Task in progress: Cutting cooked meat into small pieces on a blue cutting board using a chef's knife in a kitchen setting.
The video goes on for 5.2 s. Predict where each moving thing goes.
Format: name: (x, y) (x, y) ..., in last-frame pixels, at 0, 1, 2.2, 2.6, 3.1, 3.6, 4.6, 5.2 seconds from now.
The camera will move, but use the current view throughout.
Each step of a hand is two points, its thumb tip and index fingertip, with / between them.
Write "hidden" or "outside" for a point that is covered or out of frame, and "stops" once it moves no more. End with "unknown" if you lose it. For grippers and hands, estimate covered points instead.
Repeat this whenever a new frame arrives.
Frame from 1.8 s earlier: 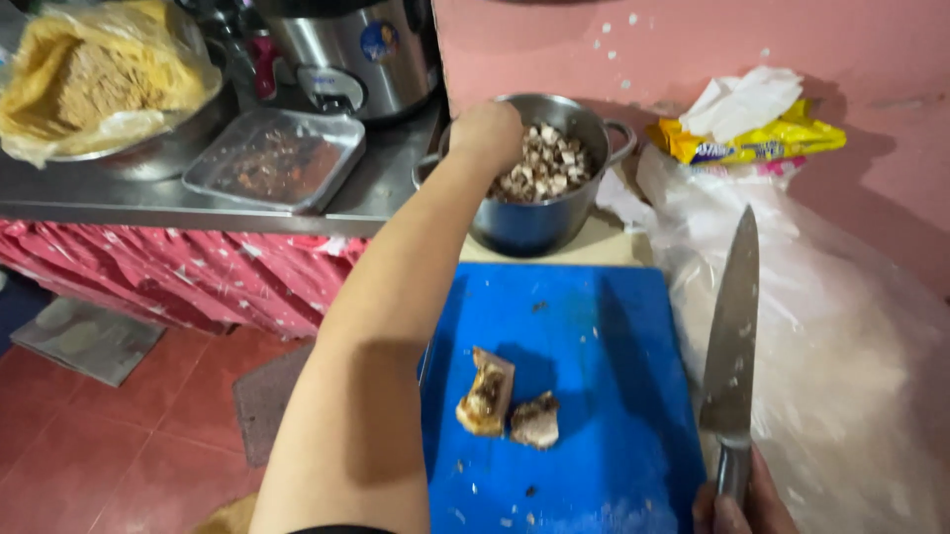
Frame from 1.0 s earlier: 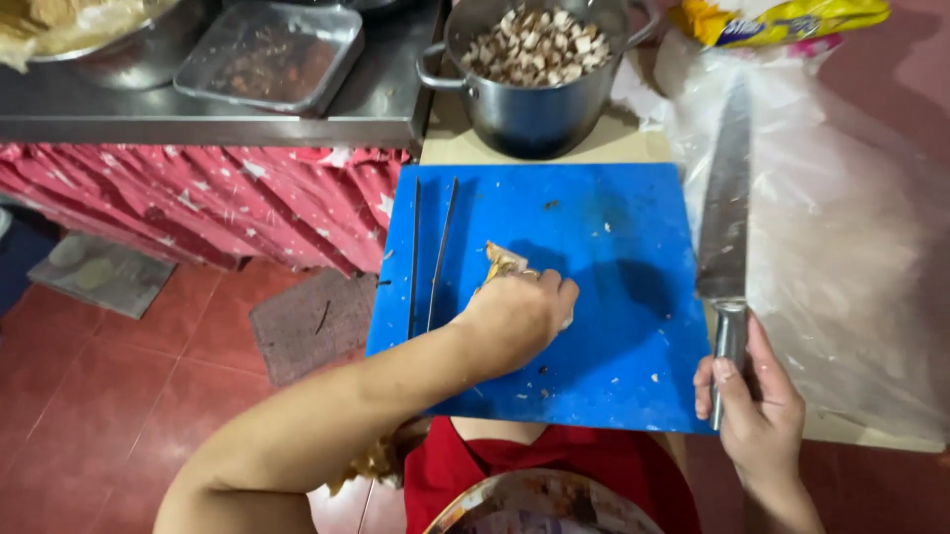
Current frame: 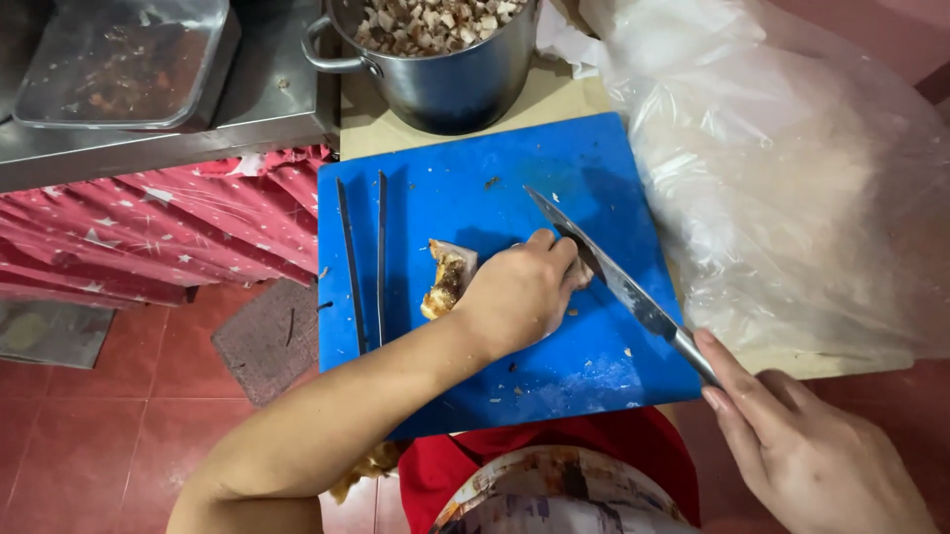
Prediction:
steel chef's knife: (641, 304) (633, 301) (595, 270) (628, 286) (636, 296) (674, 262) (664, 290) (691, 286)
small browned meat chunk: (576, 273) (579, 274) (577, 278) (563, 280) (568, 270) (553, 284) (551, 288) (507, 251)
pale meat slice, chopped into bits: hidden hidden (600, 253) (590, 252) (578, 252) (586, 273) (611, 257) (633, 249)
left hand: (583, 274)/(569, 264) (585, 284)/(586, 244) (589, 310)/(570, 283) (567, 299)/(555, 273) (585, 294)/(565, 232) (577, 304)/(538, 277) (574, 294)/(541, 280) (620, 260)/(622, 257)
right hand: (715, 411)/(702, 330) (717, 408)/(693, 324) (658, 367)/(646, 301) (698, 338)/(673, 288) (707, 344)/(666, 309) (738, 350)/(726, 279) (733, 384)/(724, 318) (753, 378)/(748, 314)

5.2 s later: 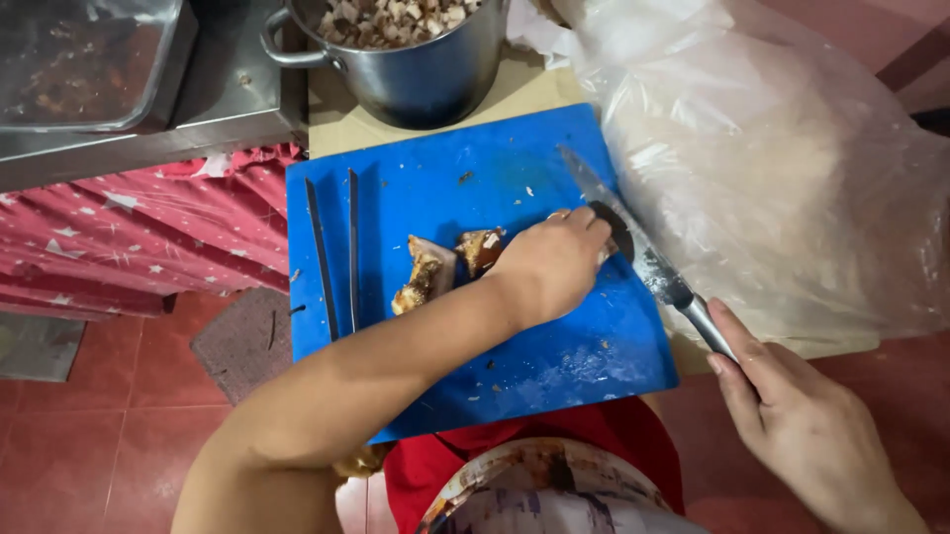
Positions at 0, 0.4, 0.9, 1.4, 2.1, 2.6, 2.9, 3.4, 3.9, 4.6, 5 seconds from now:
steel chef's knife: (661, 277) (652, 294) (671, 272) (682, 292) (655, 267) (658, 266) (655, 272) (649, 275) (650, 297) (629, 309) (591, 107)
pale meat slice, chopped into bits: (606, 242) (594, 270) (601, 268) (602, 285) (574, 268) (577, 264) (578, 262) (576, 263) (591, 259) (594, 268) (534, 147)
left hand: (592, 253)/(595, 250) (592, 289)/(582, 271) (596, 308)/(586, 264) (620, 320)/(584, 275) (576, 284)/(569, 262) (570, 284)/(561, 267) (567, 283)/(557, 268) (553, 276)/(552, 271) (567, 264)/(579, 250) (593, 278)/(602, 260) (533, 5)/outside
right hand: (722, 366)/(715, 303) (719, 390)/(711, 325) (738, 376)/(740, 316) (743, 391)/(740, 325) (710, 369)/(711, 313) (714, 370)/(717, 317) (709, 379)/(720, 328) (711, 385)/(715, 325) (708, 393)/(705, 330) (695, 386)/(685, 333) (672, 189)/(653, 114)

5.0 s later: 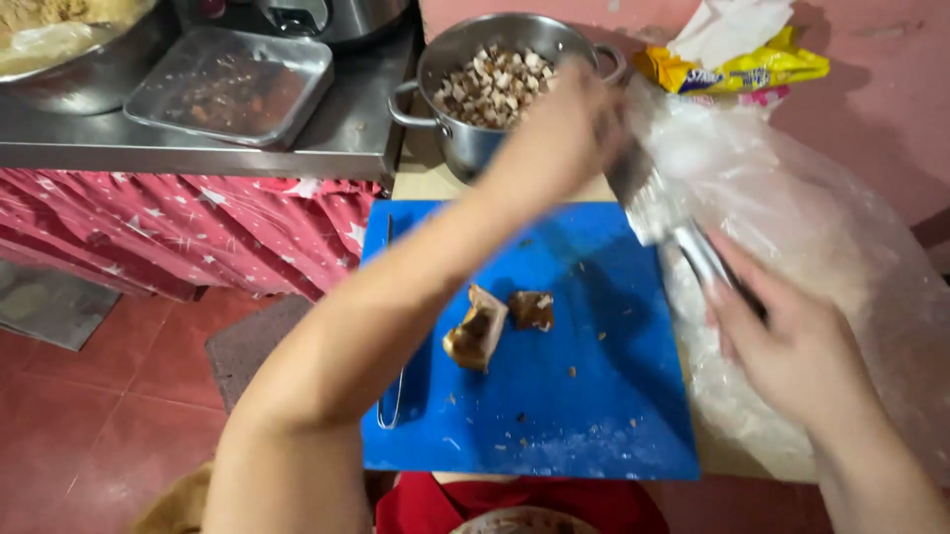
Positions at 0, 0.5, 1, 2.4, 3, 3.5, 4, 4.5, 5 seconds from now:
steel chef's knife: (661, 211) (654, 176) (728, 360) (680, 372) (712, 357) (657, 397) (647, 399) (645, 395) (642, 387)
small browned meat chunk: (531, 310) (531, 310) (571, 314) (604, 347) stops
pale meat slice, chopped into bits: (597, 239) (552, 101) hidden hidden hidden hidden hidden hidden hidden
left hand: (626, 125)/(631, 100) (531, 88)/(525, 87) (568, 326)/(569, 309) (614, 361)/(596, 312) (607, 348)/(591, 343) (605, 358)/(592, 354) (605, 366)/(599, 358) (606, 361)/(599, 349) (603, 361)/(593, 352)
right hand: (722, 291)/(712, 227) (705, 235)/(697, 186) (794, 468)/(792, 400) (728, 472)/(731, 420) (751, 478)/(776, 439) (699, 490)/(693, 432) (701, 491)/(695, 429) (700, 492)/(694, 424) (702, 483)/(693, 416)

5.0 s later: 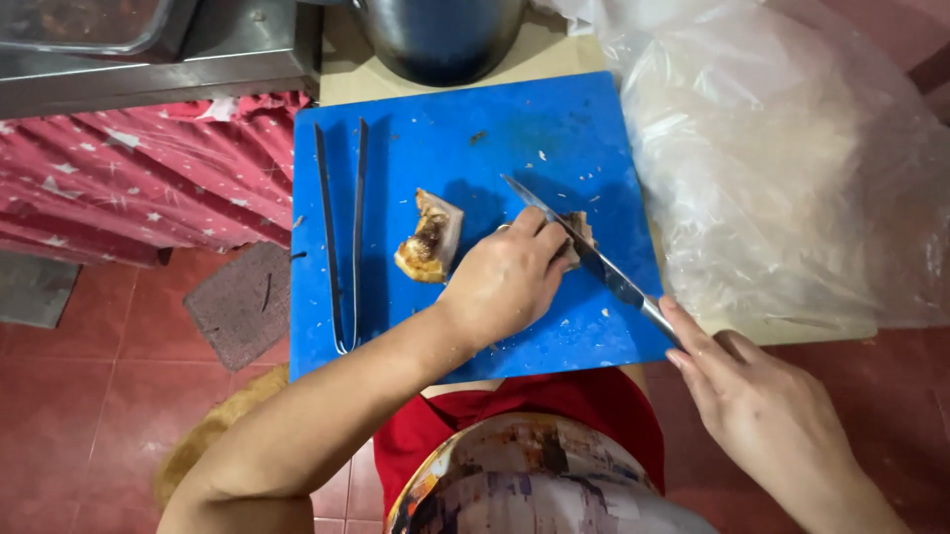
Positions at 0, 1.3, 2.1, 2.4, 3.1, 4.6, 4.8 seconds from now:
steel chef's knife: (613, 279) (643, 279) (666, 276) (628, 290) (624, 280) (632, 289) (615, 301)
small browned meat chunk: (568, 246) (562, 273) (553, 268) (553, 268) (553, 268) (571, 258) (561, 253)
left hand: (570, 258)/(558, 249) (566, 283)/(551, 266) (527, 281)/(516, 266) (462, 280)/(440, 258) (470, 290)/(453, 271) (561, 272)/(563, 258) (553, 281)/(561, 254)
right hand: (678, 366)/(667, 301) (711, 398)/(716, 339) (739, 391)/(748, 338) (698, 386)/(691, 337) (686, 398)/(686, 351) (701, 393)/(698, 339) (688, 395)/(677, 338)

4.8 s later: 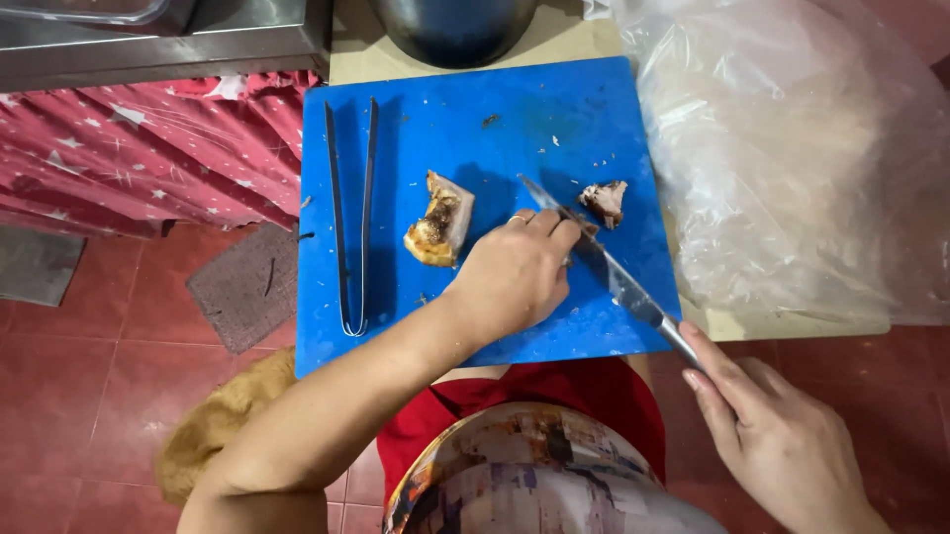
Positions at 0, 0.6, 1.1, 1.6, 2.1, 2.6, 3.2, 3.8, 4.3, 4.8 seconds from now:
steel chef's knife: (623, 288) (644, 265) (627, 262) (672, 250) (662, 265) (667, 255) (635, 275) (695, 258) (693, 268) (649, 272)
small browned meat chunk: (570, 237) (547, 239) hidden hidden hidden (538, 232) hidden hidden (585, 224) (573, 232)
left hand: (561, 267)/(570, 240) (551, 262)/(537, 240) (545, 267)/(534, 257) (574, 237)/(591, 197) (537, 224)/(537, 215) (536, 276)/(536, 254) (519, 264)/(511, 268) (517, 228)/(529, 221) (578, 237)/(560, 230) (569, 251)/(553, 249)
right hand: (695, 383)/(686, 325) (717, 368)/(718, 321) (702, 365)/(698, 316) (733, 359)/(742, 310) (721, 366)/(727, 316) (728, 369)/(741, 314) (717, 379)/(712, 324) (746, 377)/(763, 319) (751, 380)/(757, 303) (698, 392)/(710, 333)

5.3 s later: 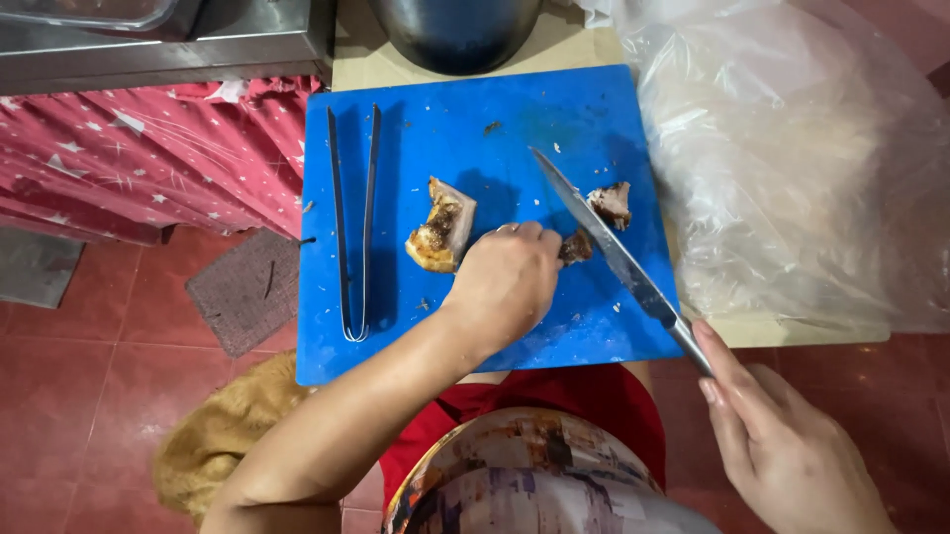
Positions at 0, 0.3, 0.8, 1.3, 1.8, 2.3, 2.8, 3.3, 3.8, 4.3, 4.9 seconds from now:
steel chef's knife: (638, 282) (620, 302) (643, 273) (631, 286) (619, 295) (637, 288) (717, 275) (669, 281) (652, 276) (608, 257) (669, 242)
left hand: (557, 259)/(544, 267) (543, 261)/(546, 270) (556, 252)/(550, 254) (557, 253)/(554, 262) (556, 262)/(546, 270) (550, 269)/(544, 274) (589, 234)/(622, 213) (557, 225)/(573, 220) (541, 245)/(550, 233) (538, 225)/(552, 228) (536, 189)/(547, 195)
right hand: (711, 402)/(705, 326) (692, 417)/(675, 332) (713, 383)/(704, 315) (696, 394)/(687, 325) (696, 397)/(679, 322) (712, 396)/(699, 325) (776, 383)/(780, 314) (737, 388)/(733, 321) (730, 387)/(720, 319) (670, 343)/(654, 274) (741, 327)/(726, 258)

